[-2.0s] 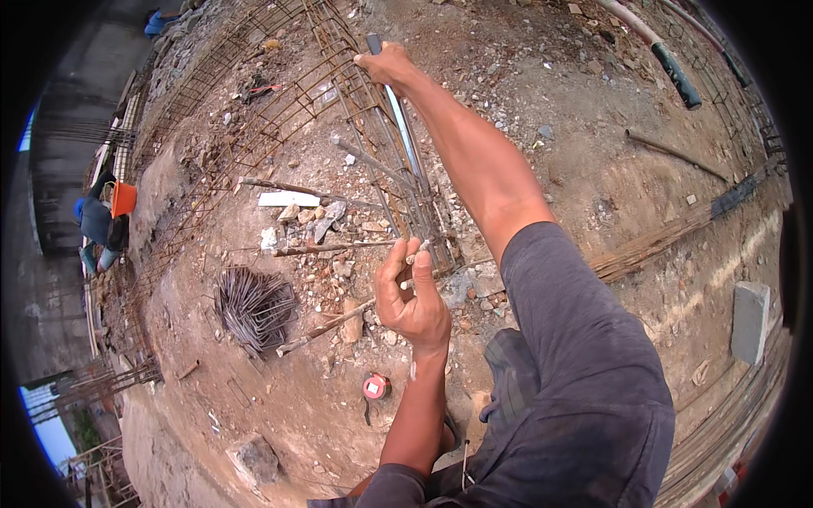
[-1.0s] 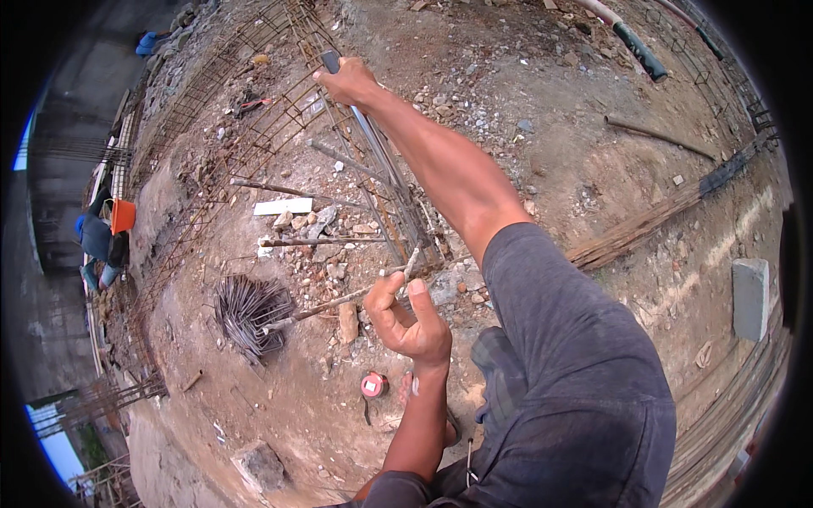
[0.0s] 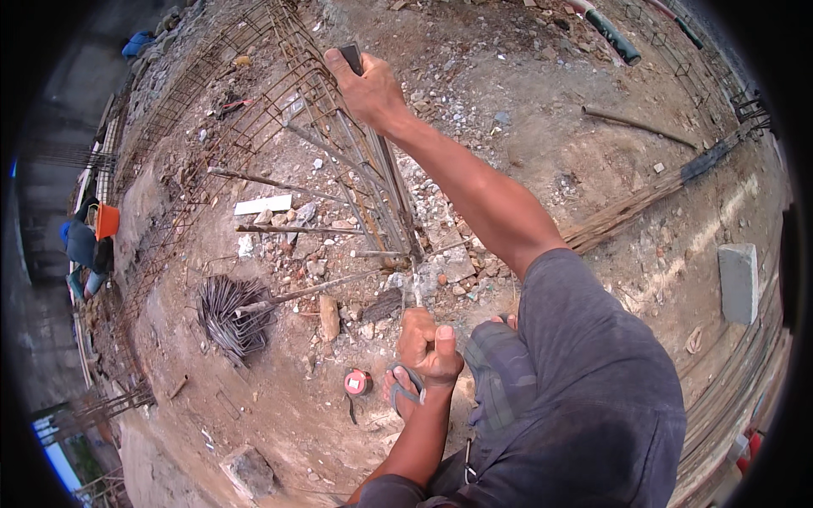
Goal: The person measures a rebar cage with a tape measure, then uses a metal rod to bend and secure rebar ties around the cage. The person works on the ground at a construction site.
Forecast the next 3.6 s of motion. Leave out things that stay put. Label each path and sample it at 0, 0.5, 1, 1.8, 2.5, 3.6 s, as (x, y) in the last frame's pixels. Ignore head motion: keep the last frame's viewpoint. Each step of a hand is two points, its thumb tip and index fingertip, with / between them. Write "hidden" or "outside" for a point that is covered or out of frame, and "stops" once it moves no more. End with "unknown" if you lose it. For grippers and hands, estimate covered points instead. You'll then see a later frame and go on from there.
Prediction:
steel pipe rebar bender: (381, 142) (389, 143) (376, 147) (368, 144) (372, 133) (405, 129)
bent rebar rod: (418, 296) (411, 282) (407, 288) (413, 254) (391, 223) (392, 223)
left hand: (440, 324)/(432, 340) (438, 303)/(432, 325) (412, 306)/(372, 291) (434, 272)/(433, 257) (347, 180)/(332, 192) (309, 205)/(316, 198)
right hand: (326, 54)/(343, 85) (344, 62)/(364, 86) (325, 70)/(347, 95) (319, 88)/(334, 97) (330, 78)/(344, 92) (376, 91)/(391, 98)

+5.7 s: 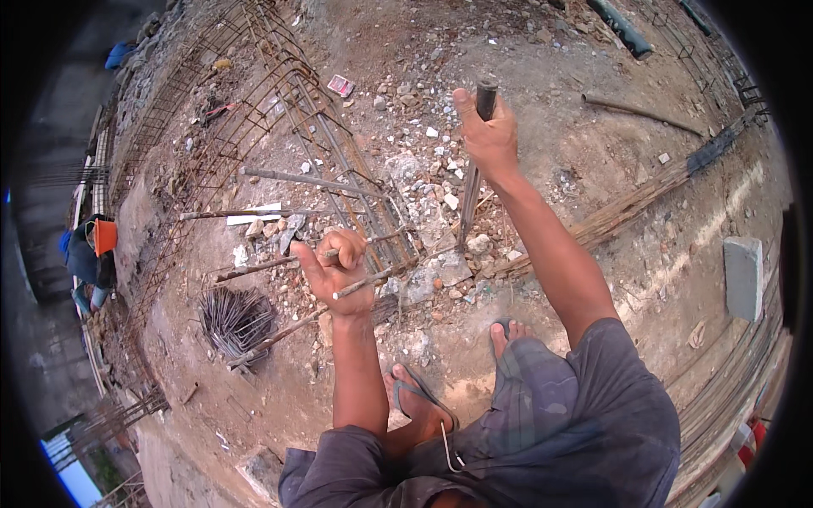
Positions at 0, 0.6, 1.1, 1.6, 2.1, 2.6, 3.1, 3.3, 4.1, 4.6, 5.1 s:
steel pipe rebar bender: (478, 159) (426, 168) (433, 171) (446, 211) (138, 395) (223, 292) (286, 210) (302, 195) (320, 179) (297, 183) (301, 180)
bent rebar rod: (371, 241) (369, 250) (336, 238) (336, 238) (336, 238) (336, 238) (340, 223) (339, 227) (335, 244) (330, 258) (343, 268)
left hand: (283, 255)/(341, 270) (288, 272)/(342, 281) (275, 255)/(350, 230) (336, 359)/(327, 344) (212, 435)/(241, 382) (219, 295)/(241, 277) (274, 196)/(282, 199) (286, 179)/(294, 182) (308, 162)/(315, 170) (284, 161)/(301, 172) (297, 159)/(307, 168)
right hand: (453, 89)/(465, 115) (369, 139)/(392, 149) (399, 143)/(408, 160) (409, 203)/(424, 205) (56, 405)/(105, 376) (269, 232)/(259, 204) (261, 228)/(267, 259) (260, 230)/(271, 264) (247, 275)/(264, 281) (274, 334)/(267, 306) (283, 391)/(265, 279)

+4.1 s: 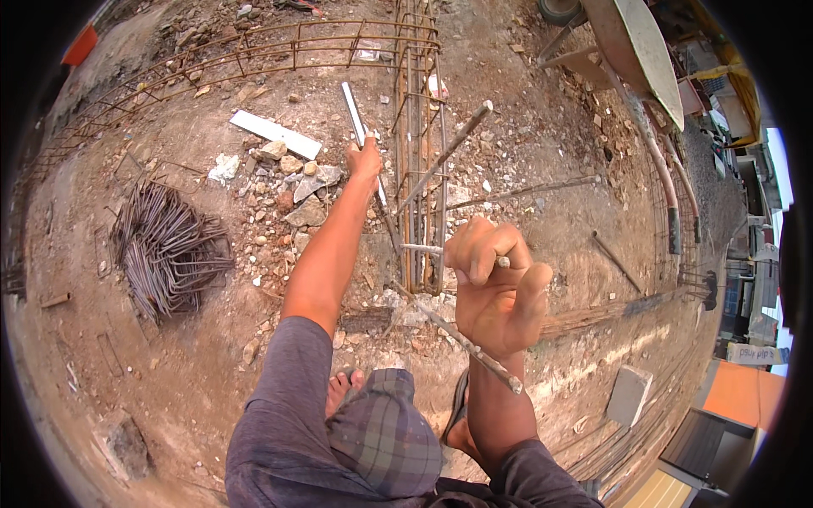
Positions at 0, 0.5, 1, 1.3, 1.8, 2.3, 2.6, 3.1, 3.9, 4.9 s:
bent rebar rod: (447, 251) (432, 262) (439, 280) (443, 262) (434, 288) (442, 296) (445, 284) (431, 289) (438, 284) (439, 294)
left hand: (372, 131)/(367, 142) (378, 116)/(374, 138) (395, 126)/(386, 140) (394, 125)/(382, 140) (402, 140)/(387, 147) (401, 150)/(391, 155) stops
right hand: (553, 274)/(476, 271) (555, 353)/(433, 299) (487, 423)/(463, 267) (443, 352)/(472, 283) (481, 358)/(439, 342) (485, 358)/(514, 347) (481, 319)/(504, 324) (456, 357)/(488, 297) (476, 350)/(467, 324) (448, 354)/(472, 346)

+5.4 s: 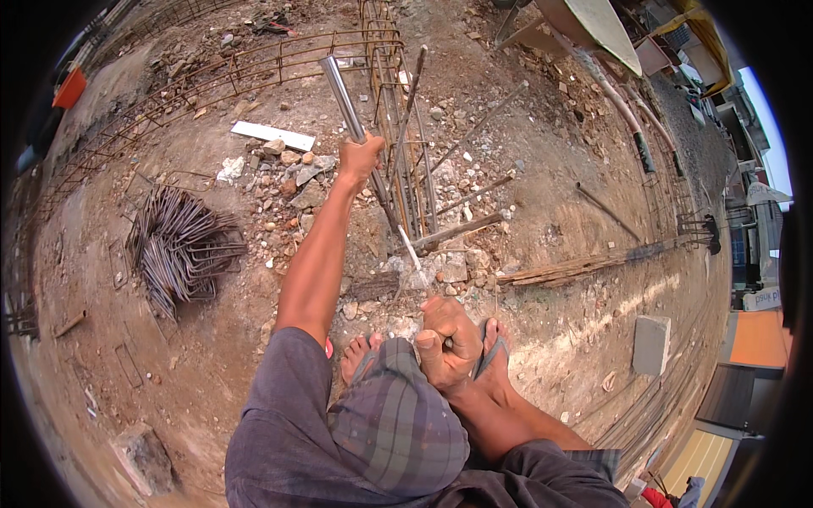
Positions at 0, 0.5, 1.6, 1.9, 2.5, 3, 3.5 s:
steel pipe rebar bender: (361, 144) (362, 138) (386, 127) (390, 122) (389, 121) (387, 122) (380, 122)
bent rebar rod: (419, 269) (408, 215) (396, 205) (403, 207) (405, 216) (387, 190) (365, 148)
left hand: (382, 140)/(374, 146) (381, 123)/(373, 136) (396, 104)/(391, 126) (384, 94)/(399, 107) (407, 77)/(391, 93) (409, 84)/(383, 96) (396, 90)/(381, 94)
right hand: (411, 331)/(430, 339) (455, 307)/(448, 284) (404, 319)/(437, 303) (381, 326)/(424, 290) (387, 342)/(429, 312) (336, 255)/(392, 241) (384, 90)/(406, 108)

